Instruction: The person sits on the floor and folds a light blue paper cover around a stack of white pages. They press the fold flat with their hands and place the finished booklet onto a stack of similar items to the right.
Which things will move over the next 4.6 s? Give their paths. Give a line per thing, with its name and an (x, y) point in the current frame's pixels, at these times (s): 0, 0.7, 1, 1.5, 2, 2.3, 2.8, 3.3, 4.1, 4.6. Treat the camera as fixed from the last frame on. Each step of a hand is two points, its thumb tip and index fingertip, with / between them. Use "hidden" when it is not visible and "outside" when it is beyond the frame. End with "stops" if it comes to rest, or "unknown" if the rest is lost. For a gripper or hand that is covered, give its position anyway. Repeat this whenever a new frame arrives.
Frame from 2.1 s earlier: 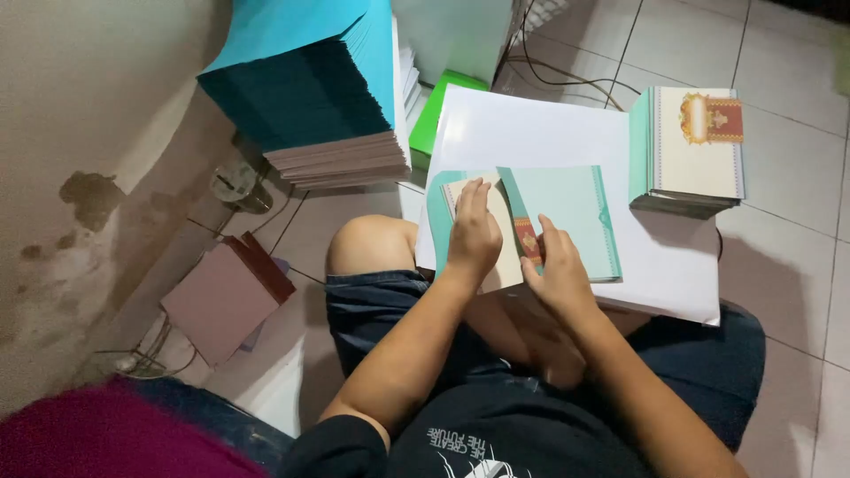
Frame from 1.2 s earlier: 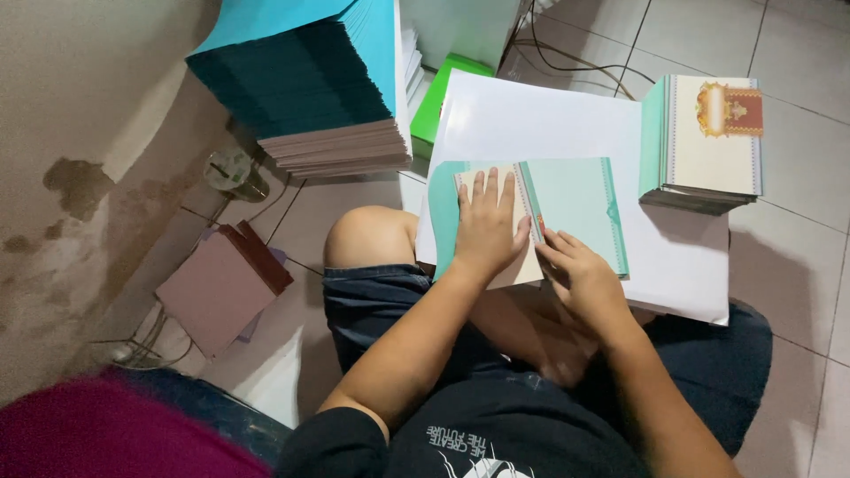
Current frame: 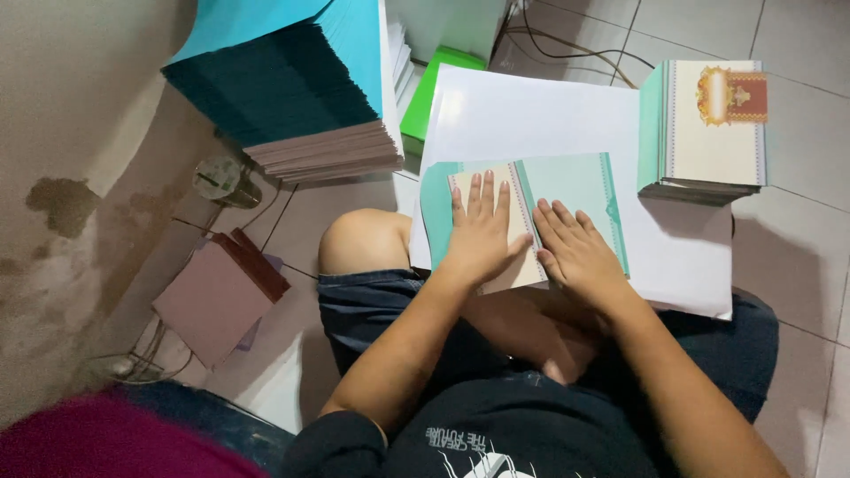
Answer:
cream and teal folding cover: (497, 226) (596, 209) (723, 108) (719, 121) stops
cream and teal folding cover: (571, 194) (571, 194) (571, 194) (571, 194) (537, 221) (514, 217) (493, 223) (490, 221) (494, 221) (506, 218)
left hand: (530, 237)/(504, 186) (569, 203)/(587, 168) (577, 234)/(580, 206) (564, 249)/(560, 207) (551, 250)/(544, 210) (534, 231)/(541, 210) (525, 219)/(519, 186) (518, 214)/(519, 183) (504, 213)/(509, 181) (527, 224)/(558, 196)
right hand: (536, 252)/(533, 213) (641, 221)/(632, 227) (753, 154)/(762, 144) (745, 168)/(787, 150) (609, 240)/(619, 220) (549, 254)/(537, 228) (542, 244)/(532, 212) (530, 259)/(534, 219) (541, 273)/(544, 246) (548, 267)/(548, 258)

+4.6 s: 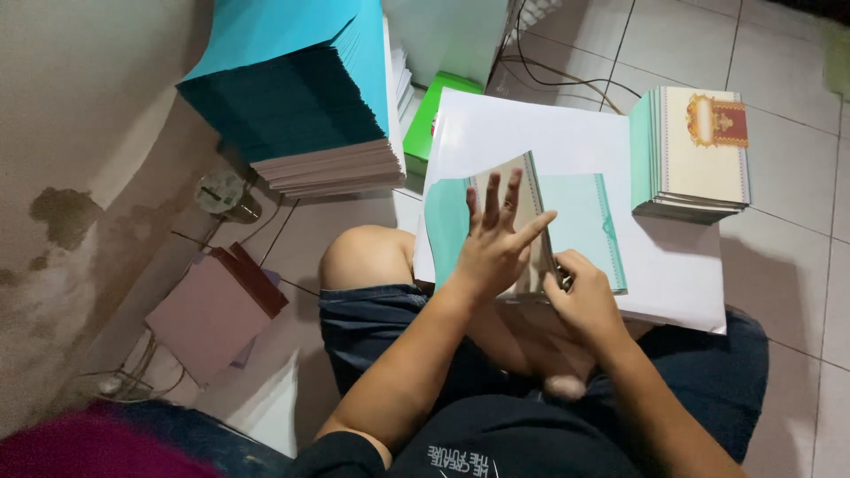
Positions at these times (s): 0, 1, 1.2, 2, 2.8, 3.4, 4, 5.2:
cream and teal folding cover: (507, 228) (513, 231) (515, 232) (519, 234) (527, 229) (508, 233) (512, 233) (721, 119)
left hand: (525, 236)/(555, 209) (537, 234)/(531, 202) (533, 239)/(532, 208) (513, 232)/(514, 201) (517, 232)/(529, 225) (530, 232)/(529, 200) (529, 228)/(521, 195) (551, 235)/(560, 212)
right hand: (545, 278)/(545, 270) (546, 252)/(547, 229) (557, 276)/(543, 245) (524, 294)/(544, 243) (576, 238)/(567, 221) (530, 239)/(532, 203) (528, 218)/(526, 184) (739, 162)/(750, 170)

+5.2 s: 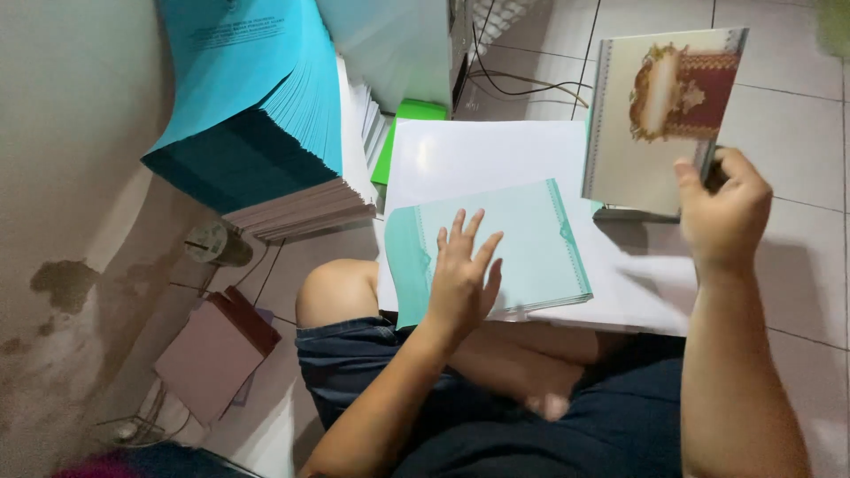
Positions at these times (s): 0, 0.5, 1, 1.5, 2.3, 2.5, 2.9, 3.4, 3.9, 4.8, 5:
cream and teal folding cover: (657, 122) (651, 147) stops
cream and teal folding cover: (494, 250) (494, 250) (449, 283) (404, 288) (407, 271) (406, 269) (416, 269) (413, 275) (395, 276) (409, 273) (390, 280)
left hand: (496, 258)/(501, 235) (507, 281)/(498, 244) (506, 285)/(500, 252) (450, 253)/(430, 211) (476, 261)/(472, 229) (473, 259)/(469, 227) (468, 258)/(466, 226) (453, 262)/(457, 229) (454, 263)/(457, 222) (457, 253)/(454, 222) (468, 251)/(454, 217)
right hand: (683, 164)/(695, 171) (668, 189)/(694, 172) (555, 275)/(560, 243) (510, 307)/(499, 279) (482, 252)/(484, 217) (488, 270)/(487, 235) (482, 240)/(480, 206) (494, 294)/(511, 259) (489, 284)/(495, 299) (509, 269)/(508, 245) (502, 281)/(486, 278)

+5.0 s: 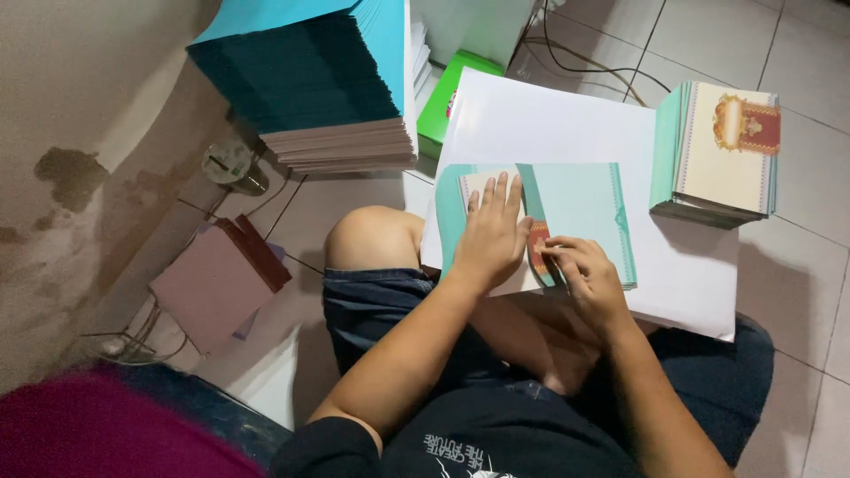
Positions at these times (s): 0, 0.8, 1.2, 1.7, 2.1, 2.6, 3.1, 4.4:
cream and teal folding cover: (510, 228) (505, 228) (509, 228) (503, 228) (516, 224) (508, 233) (503, 229) (555, 235)
left hand: (530, 217)/(519, 180) (519, 223)/(520, 189) (518, 227)/(520, 190) (503, 226)/(510, 188) (510, 233)/(548, 208) (525, 226)/(534, 185) (521, 220)/(515, 186) (560, 252)/(577, 253)
right hand: (559, 253)/(541, 248) (555, 268)/(535, 231) (539, 203)/(520, 169) (525, 274)/(544, 233) (570, 248)/(570, 218) (538, 277)/(544, 234) (532, 239)/(534, 201) (582, 261)/(584, 217)

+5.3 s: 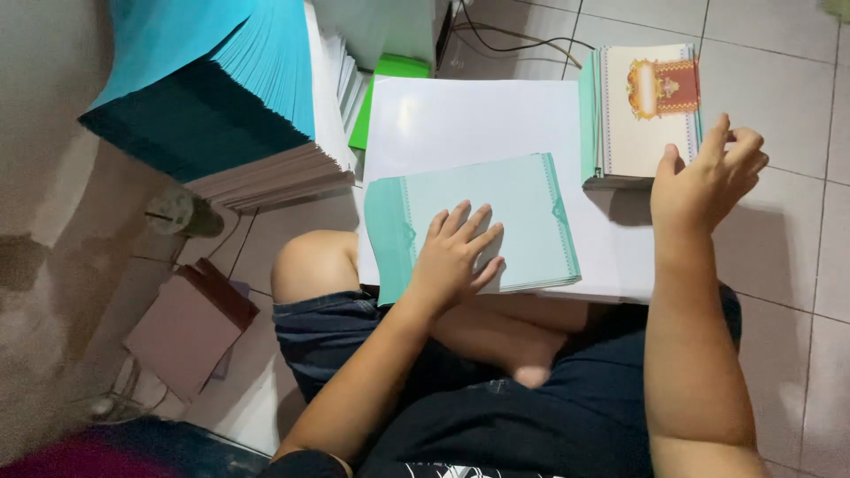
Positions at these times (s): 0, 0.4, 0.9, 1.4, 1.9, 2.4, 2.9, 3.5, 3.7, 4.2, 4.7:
cream and teal folding cover: (475, 226) (453, 241) (418, 255) (391, 247) (402, 237) (407, 242) (420, 237) (408, 254) (435, 255) (433, 249) (414, 253)
left hand: (500, 258)/(501, 228) (492, 253)/(486, 219) (480, 242)/(480, 228) (453, 227)/(441, 184) (459, 228)/(450, 191) (456, 230)/(445, 194) (479, 278)/(501, 238) (477, 278)/(490, 240) (442, 197)/(447, 187) (449, 234)/(451, 210) (458, 236)/(452, 203)
right hand: (676, 149)/(721, 120) (540, 246)/(569, 227) (522, 287)/(480, 249) (490, 278)/(476, 251) (466, 222)/(469, 184) (465, 211)/(468, 172) (526, 230)/(535, 193) (541, 226)/(541, 198) (553, 230)/(523, 209) (494, 250)/(500, 217) (482, 264)/(465, 232)

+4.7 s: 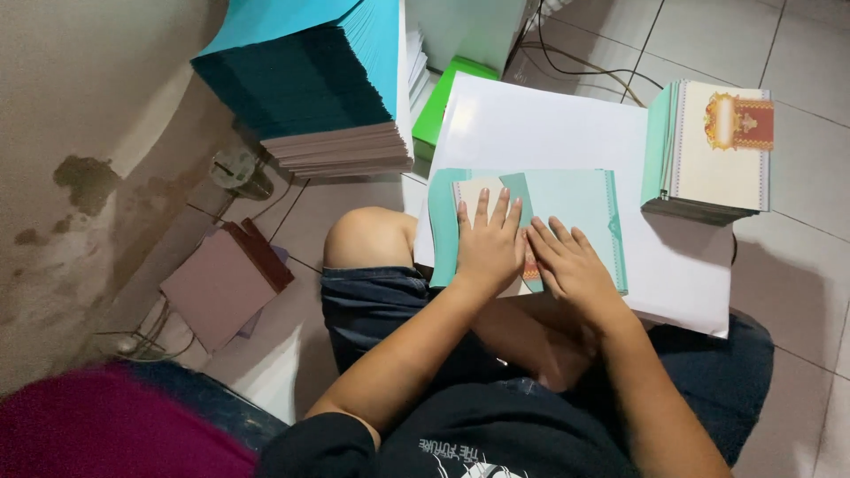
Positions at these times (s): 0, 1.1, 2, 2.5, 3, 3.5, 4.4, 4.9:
left hand: (522, 232)/(520, 201) (514, 234)/(512, 194) (494, 231)/(495, 186) (516, 238)/(541, 227) (513, 234)/(517, 194) (514, 229)/(509, 194) (515, 225)/(503, 193) (516, 289)/(526, 270)
right hand: (538, 264)/(526, 231) (533, 268)/(529, 231) (509, 283)/(529, 231) (564, 253)/(562, 226) (529, 282)/(534, 240) (519, 229)/(522, 191) (526, 251)/(530, 213) (550, 250)/(536, 220)

